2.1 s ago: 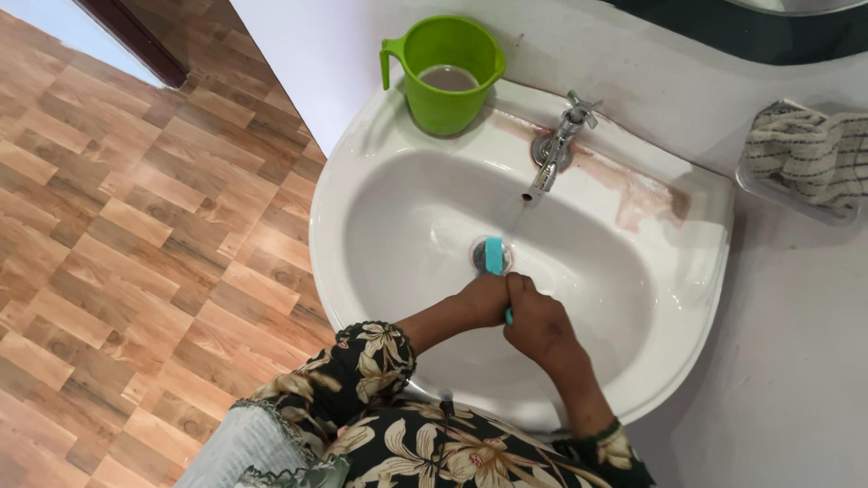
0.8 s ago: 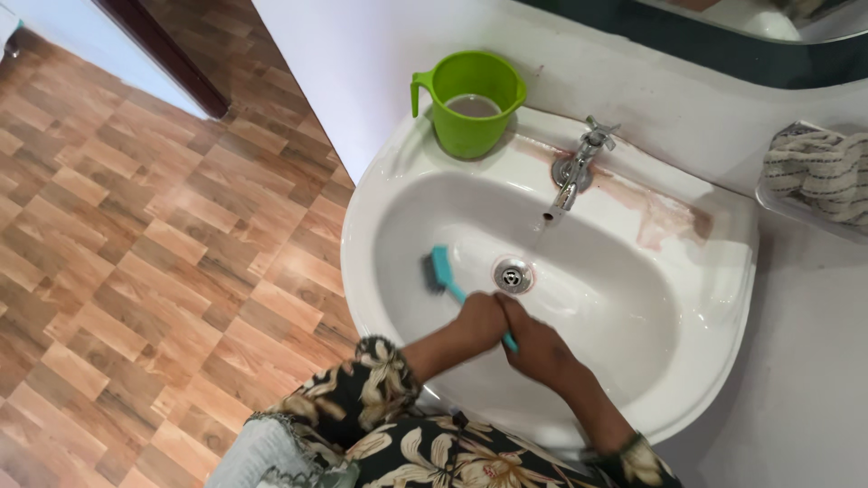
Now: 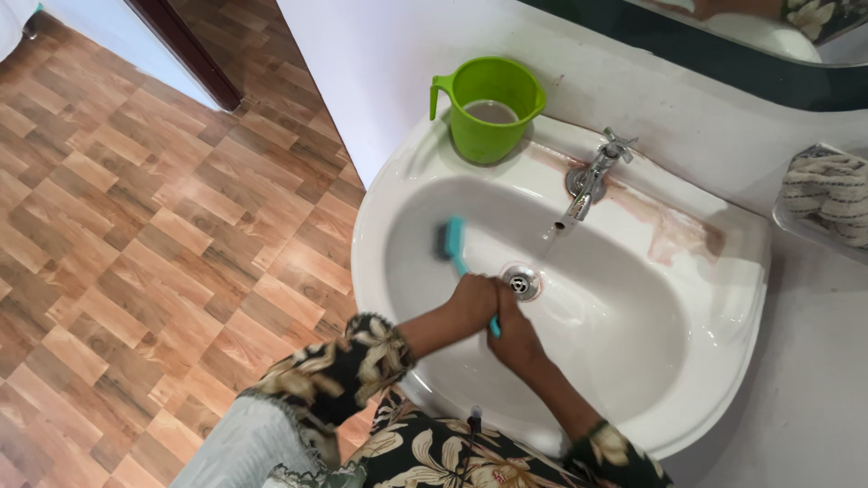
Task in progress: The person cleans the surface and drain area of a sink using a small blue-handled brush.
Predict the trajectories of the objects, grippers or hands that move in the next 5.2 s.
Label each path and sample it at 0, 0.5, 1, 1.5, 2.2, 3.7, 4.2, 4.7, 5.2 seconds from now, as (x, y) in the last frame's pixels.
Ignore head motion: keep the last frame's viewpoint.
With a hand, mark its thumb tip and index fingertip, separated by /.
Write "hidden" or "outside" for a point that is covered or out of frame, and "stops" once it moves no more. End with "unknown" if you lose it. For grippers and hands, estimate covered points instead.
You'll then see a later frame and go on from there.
small blue scrub brush: (465, 272) (475, 260) (482, 263) (490, 281) (559, 311) (568, 326) (550, 357) (533, 369) (527, 325)
left hand: (494, 311)/(494, 293) (494, 297)/(496, 289) (505, 296)/(507, 288) (521, 315)/(520, 316) (557, 345)/(565, 337) (569, 370)/(582, 358) (560, 375)/(564, 366) (554, 394)/(565, 379) (555, 361)/(557, 347)
right hand: (489, 325)/(498, 279) (490, 306)/(496, 266) (504, 308)/(507, 265) (535, 333)/(524, 287) (518, 327)/(526, 313) (519, 335)/(536, 333) (535, 349)/(543, 328) (523, 370)/(532, 343) (526, 340)/(527, 311)

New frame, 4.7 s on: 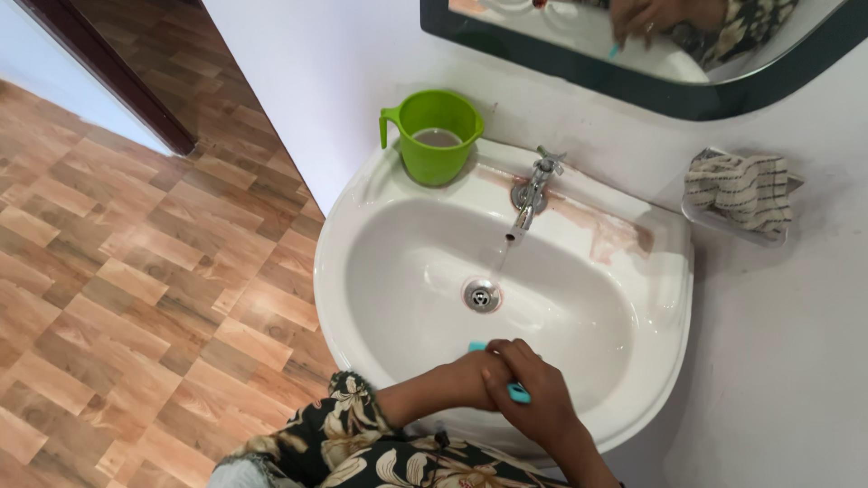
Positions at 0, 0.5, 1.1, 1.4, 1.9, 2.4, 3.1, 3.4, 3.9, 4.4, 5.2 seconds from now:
small blue scrub brush: (498, 370) (489, 330) (502, 347) (500, 325) (493, 343) (492, 368) (472, 317) (473, 322) (461, 295) (447, 285) (413, 293)
left hand: (520, 393)/(529, 378) (520, 362)/(521, 349) (512, 381)/(511, 373) (512, 354)/(514, 351) (498, 360)/(499, 356) (488, 369)/(491, 359) (491, 349)/(488, 340) (497, 358)/(504, 343) (482, 329)/(479, 324) (468, 327)/(464, 316) (441, 324)/(442, 311)
right hand: (485, 369)/(492, 343) (486, 341)/(485, 314) (494, 365)/(492, 324) (483, 322)/(487, 302) (476, 338)/(483, 316) (473, 362)/(477, 331) (468, 341)/(472, 302) (469, 342)/(473, 302) (462, 320)/(463, 287) (452, 324)/(454, 281) (419, 325)/(424, 283)

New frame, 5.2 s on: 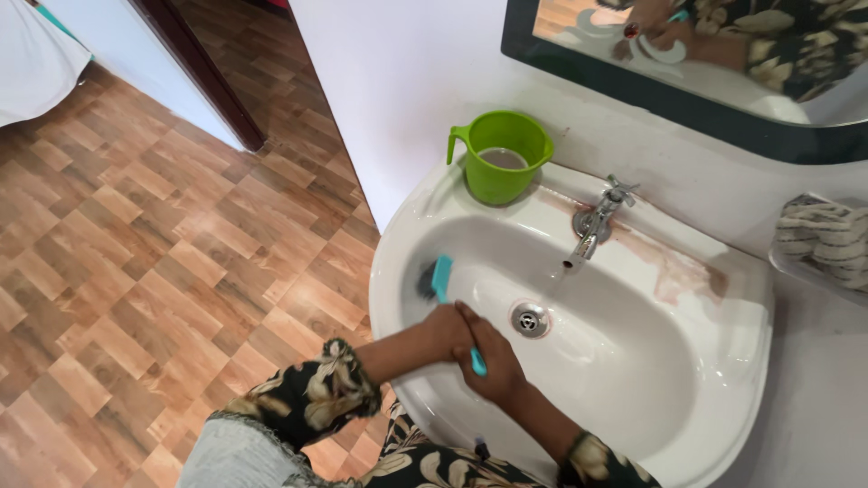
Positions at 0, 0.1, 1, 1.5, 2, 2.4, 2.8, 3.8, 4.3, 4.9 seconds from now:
small blue scrub brush: (449, 310) (466, 294) (468, 304) (468, 300) (461, 286) (453, 289) (449, 296) (446, 316) (454, 332) (489, 317)
left hand: (474, 345)/(476, 332) (481, 335)/(486, 322) (479, 333)/(487, 322) (483, 332)/(492, 318) (474, 333)/(484, 315) (475, 338)/(479, 318) (476, 344)/(477, 325) (481, 358)/(480, 351) (485, 361)/(481, 355) (504, 354)/(512, 336)
right hand: (454, 344)/(462, 302) (461, 327)/(471, 290) (455, 334)/(465, 293) (456, 333)/(468, 290) (449, 346)/(463, 296) (450, 346)/(464, 297) (449, 356)/(458, 307) (470, 358)/(468, 314) (469, 350)/(469, 312) (470, 359)/(473, 316)

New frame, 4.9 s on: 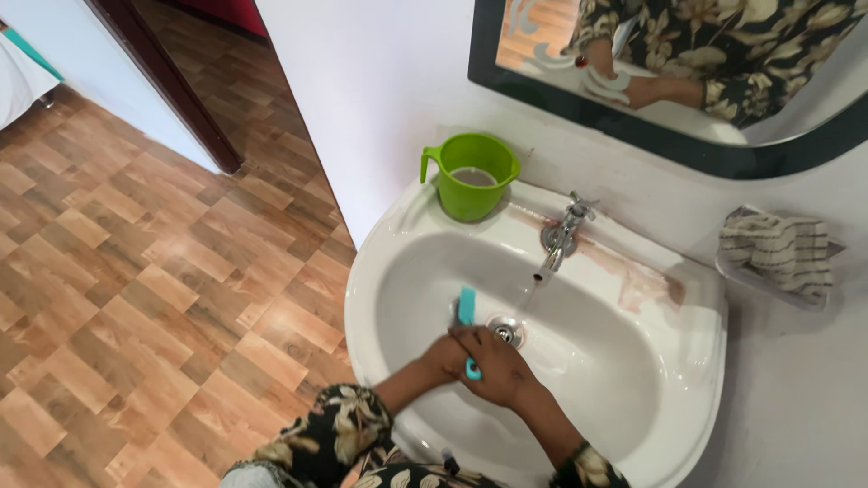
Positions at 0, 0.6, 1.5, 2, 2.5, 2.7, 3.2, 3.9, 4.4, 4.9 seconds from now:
small blue scrub brush: (468, 331) (501, 383) (509, 383) (497, 358) (503, 366) (519, 409) (511, 385) (517, 426) (503, 373) (502, 368)
left hand: (483, 368)/(491, 350) (506, 408)/(511, 404) (516, 405)/(518, 397) (516, 392)/(517, 387) (512, 398)/(513, 393) (514, 436)/(517, 431) (513, 416)/(514, 411) (518, 446)/(518, 441) (513, 411)/(513, 407) (511, 404)/(509, 396)
right hand: (449, 371)/(452, 330) (477, 397)/(484, 370) (490, 397)/(495, 371) (487, 383)/(495, 357) (485, 386)/(495, 367) (486, 416)/(504, 401) (488, 403)/(500, 381) (495, 422)/(505, 402) (485, 388)/(497, 367) (492, 399)/(503, 367)

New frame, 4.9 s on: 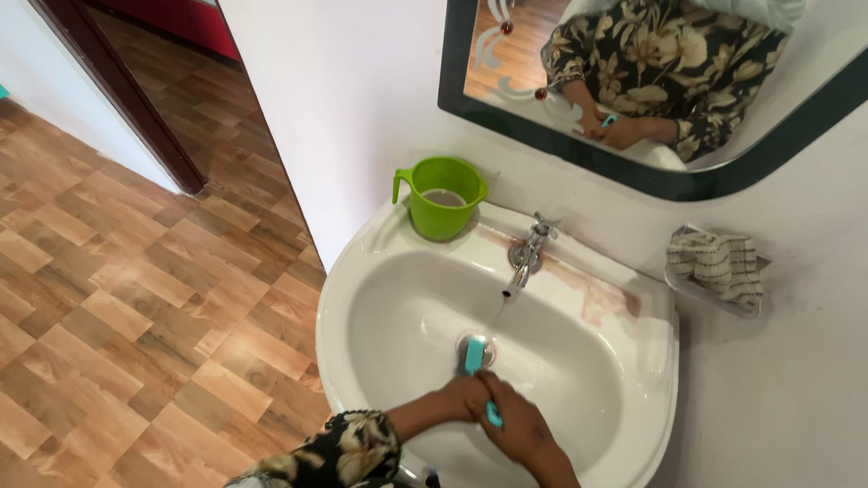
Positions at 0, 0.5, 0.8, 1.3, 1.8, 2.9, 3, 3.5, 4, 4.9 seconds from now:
small blue scrub brush: (480, 381) (499, 429) (499, 395) (494, 422) (500, 422) (490, 420) (481, 405) (484, 372) (494, 420) (482, 418)
left hand: (489, 417)/(487, 410) (504, 442)/(512, 441) (509, 430)/(516, 424) (494, 434)/(491, 431) (498, 449)/(499, 445) (499, 447)/(501, 444) (494, 431)/(492, 426) (494, 408)/(490, 403) (499, 426)/(494, 424) (485, 442)/(477, 439)
right hand: (471, 410)/(482, 378) (481, 425)/(495, 408) (475, 414)/(493, 397) (477, 428)/(487, 407) (477, 430)/(490, 404) (473, 429)/(484, 403) (465, 415)/(475, 386) (477, 390)/(485, 369) (488, 411)/(494, 398) (471, 427)/(484, 403)

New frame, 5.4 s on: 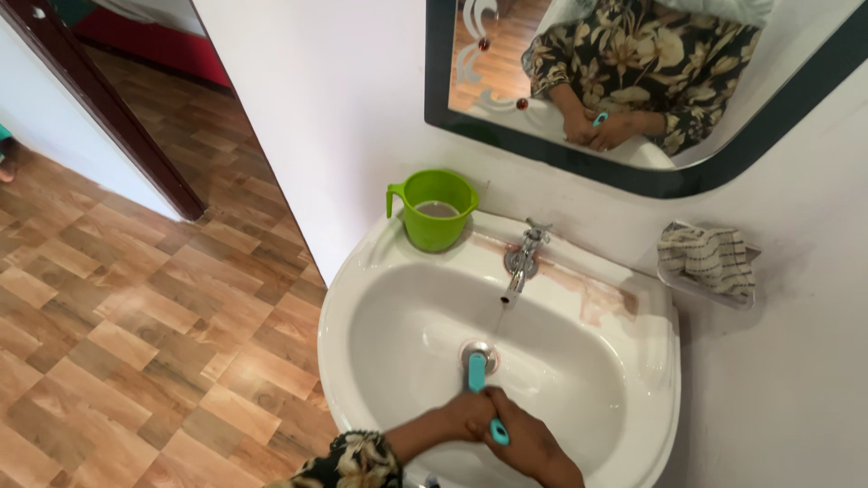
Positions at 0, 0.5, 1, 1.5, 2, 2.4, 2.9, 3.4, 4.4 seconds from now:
small blue scrub brush: (483, 396) (483, 399) (477, 443) (476, 426) (494, 398) (495, 397) (505, 402) (513, 359) (568, 316)
left hand: (495, 441)/(494, 435) (493, 435)/(488, 431) (474, 455)/(475, 457) (485, 454)/(480, 451) (498, 434)/(496, 432) (500, 431)/(500, 429) (516, 443)/(517, 441) (525, 403)/(546, 381) (588, 362)/(594, 354)
right hand: (472, 430)/(485, 398) (469, 423)/(488, 402) (459, 435)/(474, 424) (471, 435)/(480, 407) (467, 418)/(485, 387) (474, 412)/(488, 382) (486, 418)/(498, 395) (502, 402)/(521, 354) (567, 335)/(581, 315)

